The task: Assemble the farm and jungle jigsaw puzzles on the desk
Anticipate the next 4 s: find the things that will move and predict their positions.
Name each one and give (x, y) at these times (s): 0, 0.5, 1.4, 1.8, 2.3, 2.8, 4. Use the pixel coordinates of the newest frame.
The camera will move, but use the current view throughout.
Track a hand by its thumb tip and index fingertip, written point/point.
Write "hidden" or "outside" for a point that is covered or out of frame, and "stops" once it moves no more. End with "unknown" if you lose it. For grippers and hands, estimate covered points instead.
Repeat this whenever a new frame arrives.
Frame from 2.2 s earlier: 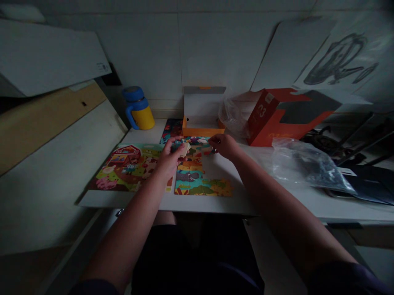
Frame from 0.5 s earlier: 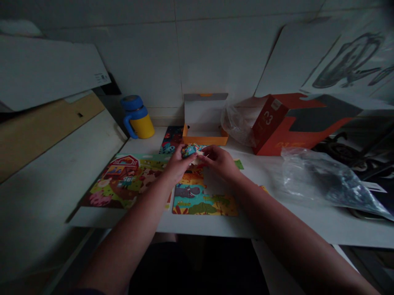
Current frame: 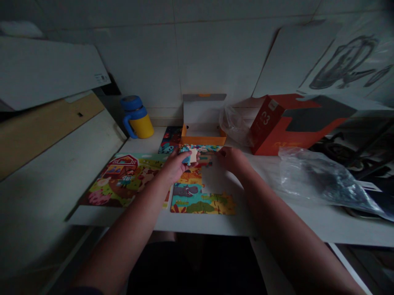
elephant head jigsaw piece: hidden (198, 158) (218, 160) (216, 161) stops
sky and foliage jigsaw piece: hidden hidden hidden hidden (198, 154) (213, 145) (227, 157)
right hand: (217, 153)/(218, 157) (197, 162)/(204, 161) (220, 152)/(219, 153) (221, 155)/(220, 155) (211, 152)/(214, 154) (216, 144)/(218, 145) (228, 157)/(229, 157)

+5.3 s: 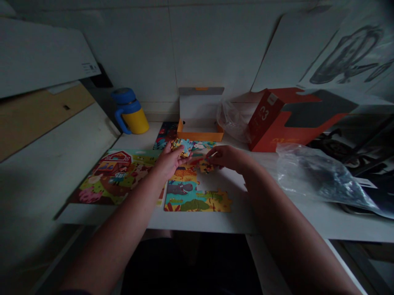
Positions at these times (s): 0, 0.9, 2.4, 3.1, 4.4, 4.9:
explorer jigsaw piece: (206, 166) (215, 169) (204, 170) stops
elephant trunk jigsaw piece: hidden hidden hidden (196, 153) (213, 164) (213, 165)
left hand: (187, 147)/(180, 143) (188, 148)/(182, 145) (188, 148)/(183, 144) (197, 157)/(191, 145) (192, 149)/(187, 146) (192, 150)/(187, 147)
right hand: (207, 161)/(207, 158) (217, 165)/(217, 163) (205, 165)/(206, 164) (199, 153)/(202, 155) (216, 164)/(216, 164) (219, 164)/(219, 166)

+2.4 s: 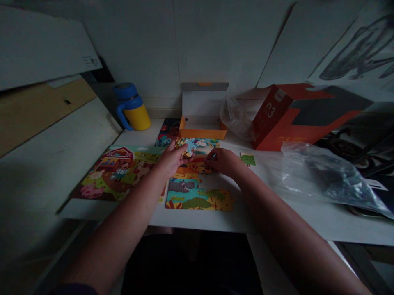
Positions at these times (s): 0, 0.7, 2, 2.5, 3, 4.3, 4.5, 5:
elephant trunk jigsaw piece: hidden (199, 150) (215, 162) (216, 163) (218, 167) stops
yellow and teal jigsaw piece: hidden hidden hidden hidden (198, 149) (204, 176) (204, 179) (206, 182)
left hand: (190, 145)/(185, 141) (199, 154)/(193, 143) (195, 147)/(189, 143) (195, 147)/(189, 144) (201, 155)/(196, 145) (192, 146)/(187, 142) (192, 146)/(187, 142) (197, 152)/(193, 143)
right hand: (207, 163)/(208, 162) (202, 151)/(204, 152) (218, 162)/(219, 162) (221, 162)/(222, 164) (202, 154)/(205, 157) (204, 180)/(202, 175) (203, 183)/(201, 175) (203, 155)/(206, 155)

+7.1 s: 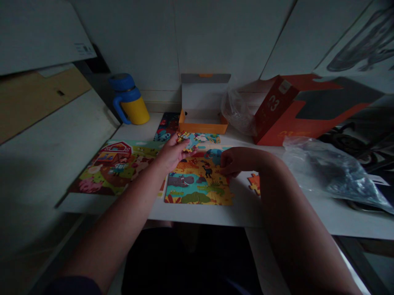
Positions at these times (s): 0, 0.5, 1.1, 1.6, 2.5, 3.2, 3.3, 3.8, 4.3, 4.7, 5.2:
blue elephant body jigsaw piece: hidden hidden (203, 152) (231, 152) (230, 160) hidden hidden hidden hidden (230, 161) (230, 161)
tree trunk jigsaw piece: hidden hidden hidden hidden hidden hidden hidden hidden (200, 146) (206, 144) (248, 140)
left hand: (192, 140)/(188, 135) (193, 143)/(190, 136) (202, 151)/(197, 139) (197, 144)/(192, 138) (197, 146)/(193, 139) (197, 146)/(193, 139) (196, 146)/(194, 139) (197, 146)/(194, 139) (203, 150)/(199, 140) (197, 143)/(195, 138) (195, 141)/(192, 138)
right hand: (221, 177)/(224, 172) (223, 177)/(227, 172) (205, 150)/(209, 151) (229, 146)/(230, 148) (231, 159)/(235, 162) (218, 179)/(221, 174) (218, 180)/(220, 175) (217, 180)/(219, 174) (205, 154)/(210, 156) (212, 143)/(216, 147) (249, 130)/(247, 133)

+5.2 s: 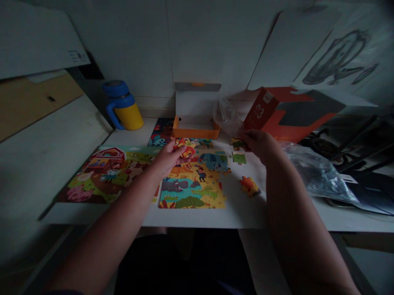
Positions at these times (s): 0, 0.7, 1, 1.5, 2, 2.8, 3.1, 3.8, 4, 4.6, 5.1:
tree trunk jigsaw piece: (239, 145) (240, 161) (237, 163) (241, 160) (246, 157) (239, 162) (238, 161) (244, 160) (241, 160) (237, 165) (236, 166)
green treetop jigsaw piece: (239, 158) (239, 158) (238, 156) (237, 154) (234, 150) (231, 155) stops
right hand: (239, 135)/(238, 138) (234, 158)/(242, 160) (229, 158)/(241, 160) (233, 157)/(244, 164) (233, 149)/(234, 153) (230, 155)/(238, 162) (231, 155)/(237, 160) (239, 150)/(242, 155) (236, 153)/(237, 155) (234, 159)/(238, 160) (235, 159)/(239, 160)

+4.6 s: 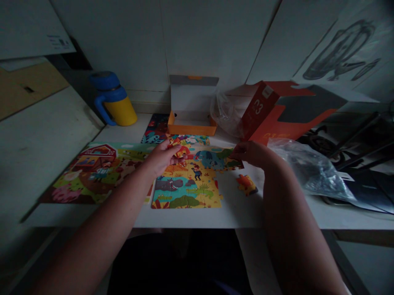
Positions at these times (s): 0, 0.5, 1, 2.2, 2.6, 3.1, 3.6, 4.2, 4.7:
stack of jigsaw pieces: (179, 150) (179, 150) (180, 152) (180, 149) (180, 149) (187, 152) (185, 150) stops
red lion mane jigsaw piece: hidden hidden (185, 153) (224, 178) (223, 180) stops
red and yellow jigsaw piece: hidden hidden hidden hidden hidden (192, 154) (202, 149) (233, 195) (228, 198)
left hand: (182, 146)/(180, 143) (183, 146)/(180, 144) (184, 148)/(183, 144) (187, 147)/(184, 144) (187, 148)/(185, 144) (192, 155)/(191, 148) (191, 147)/(189, 149) (188, 144)/(186, 148) (188, 144)/(185, 148)
right hand: (231, 157)/(235, 158) (232, 157)/(236, 158) (227, 154)/(231, 155) (230, 178)/(232, 176) (229, 180)/(236, 178) (207, 157)/(211, 159) (208, 151)/(214, 159) (238, 199)/(242, 209) (233, 199)/(240, 214)

